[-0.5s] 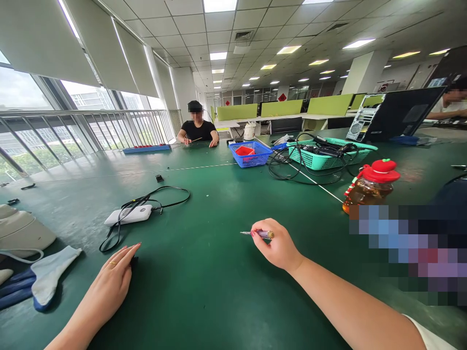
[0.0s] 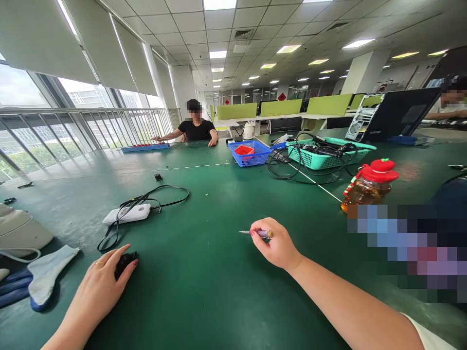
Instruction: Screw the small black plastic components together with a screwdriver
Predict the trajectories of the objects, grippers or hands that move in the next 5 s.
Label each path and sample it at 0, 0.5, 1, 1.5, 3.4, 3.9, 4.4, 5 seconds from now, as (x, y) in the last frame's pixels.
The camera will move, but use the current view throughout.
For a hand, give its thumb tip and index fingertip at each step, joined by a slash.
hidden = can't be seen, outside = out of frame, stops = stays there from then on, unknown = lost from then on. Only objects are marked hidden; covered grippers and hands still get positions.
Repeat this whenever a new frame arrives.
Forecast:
screwdriver with clear handle: (259, 233) (254, 231) (257, 230) (254, 248) stops
black plastic housing: (128, 262) (205, 244) (229, 229) stops
black USB cable: (142, 203) (142, 203) (142, 203) (142, 203) (147, 200) (150, 209) (151, 205) (166, 211)
left hand: (133, 259)/(130, 245) (199, 249)/(210, 235) (230, 234)/(230, 216) (230, 236)/(234, 219) (159, 208)/(162, 208) (128, 224)/(127, 226) (131, 215)/(134, 212) (165, 222)/(161, 212)
right hand: (254, 230)/(252, 236) (251, 230)/(247, 231) (254, 231)/(248, 229) (247, 244)/(247, 252) stops

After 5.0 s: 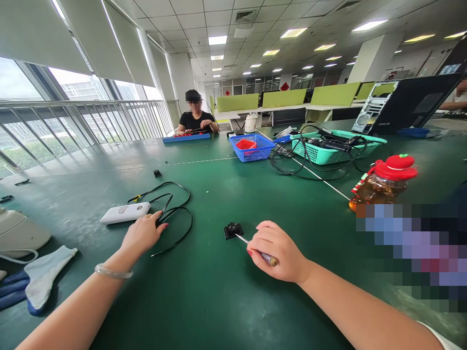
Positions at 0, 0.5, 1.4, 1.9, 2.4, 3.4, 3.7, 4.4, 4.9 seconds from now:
screwdriver with clear handle: (258, 251) (259, 251) (257, 248) (258, 249) (252, 259) (251, 258) (252, 255) (259, 240) (268, 225)
black USB cable: (164, 211) (167, 209) (148, 219) stops
left hand: (164, 221)/(160, 211) (183, 224)/(178, 209) (156, 223)/(159, 224) (235, 237)/(235, 221) (232, 234)/(234, 222) (232, 234)/(235, 224) (233, 235)/(236, 224) (234, 236)/(235, 222) (234, 239)/(236, 224)
right hand: (253, 247)/(250, 256) (253, 247)/(251, 255) (252, 246)/(250, 254) (253, 245)/(250, 253) (247, 257)/(249, 262) (245, 257)/(248, 260) (245, 253)/(248, 258) (254, 236)/(252, 243) (258, 219)/(263, 229)

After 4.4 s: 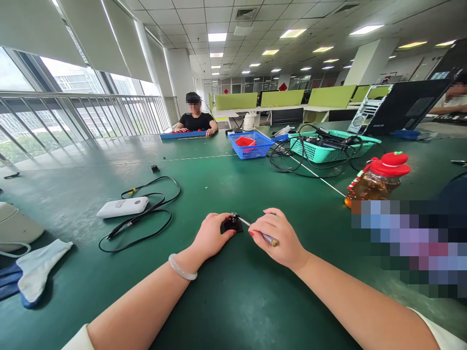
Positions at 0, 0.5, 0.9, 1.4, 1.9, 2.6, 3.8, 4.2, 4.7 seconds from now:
screwdriver with clear handle: (259, 232) (268, 218) (261, 226) (263, 231) (264, 240) (258, 243) (257, 233) (258, 234) (262, 236)
right hand: (254, 228)/(252, 235) (258, 212)/(262, 222) (251, 222)/(255, 230) (252, 225)/(255, 234) (253, 235)/(255, 243) (249, 241)/(251, 247) (249, 230)/(251, 238) (249, 231)/(252, 239) (254, 232)/(254, 238)

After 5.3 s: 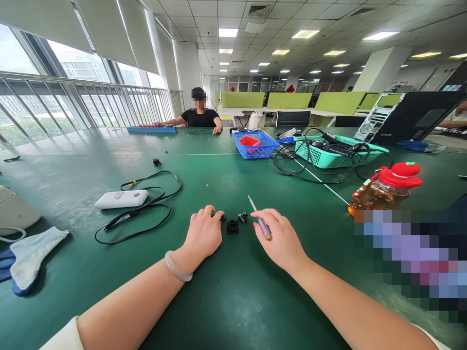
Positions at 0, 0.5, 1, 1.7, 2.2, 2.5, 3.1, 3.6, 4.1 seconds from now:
screwdriver with clear handle: (260, 220) (257, 228) (255, 231) (265, 213) (270, 189) (269, 185) (249, 229) (250, 229) (253, 230)
black plastic housing: (232, 227) (234, 226) (228, 226) (231, 227) (230, 226) (230, 226) (232, 229) (232, 229) (210, 250)
left hand: (218, 221)/(222, 215) (233, 230)/(241, 218) (232, 230)/(234, 225) (236, 235)/(240, 219) (236, 235)/(240, 217) (236, 236)/(241, 218) (236, 235)/(239, 225) (235, 234)/(239, 226) (211, 253)/(216, 247)
right hand: (257, 223)/(251, 218) (254, 229)/(248, 225) (252, 233)/(246, 231) (262, 216)/(253, 217) (264, 191)/(253, 186) (264, 189)/(252, 185) (248, 229)/(243, 231) stops

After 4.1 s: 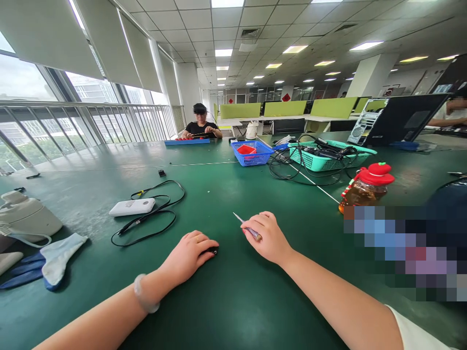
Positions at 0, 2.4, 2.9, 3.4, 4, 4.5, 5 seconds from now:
black plastic housing: (212, 250) hidden (113, 268) (118, 266) (119, 262) (191, 245) (234, 221)

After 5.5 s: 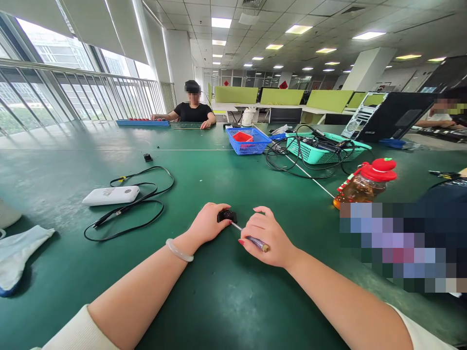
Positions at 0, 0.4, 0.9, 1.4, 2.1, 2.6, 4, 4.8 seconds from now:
screwdriver with clear handle: (252, 237) (249, 238) (243, 244) (245, 240) (246, 237) (246, 241) (255, 227) (251, 230)
right hand: (243, 236)/(245, 242) (242, 236)/(242, 242) (237, 244)/(241, 247) (238, 238)/(244, 243) (239, 234)/(243, 240) (238, 239)/(242, 243) (245, 221)/(248, 232) (242, 228)/(244, 237)

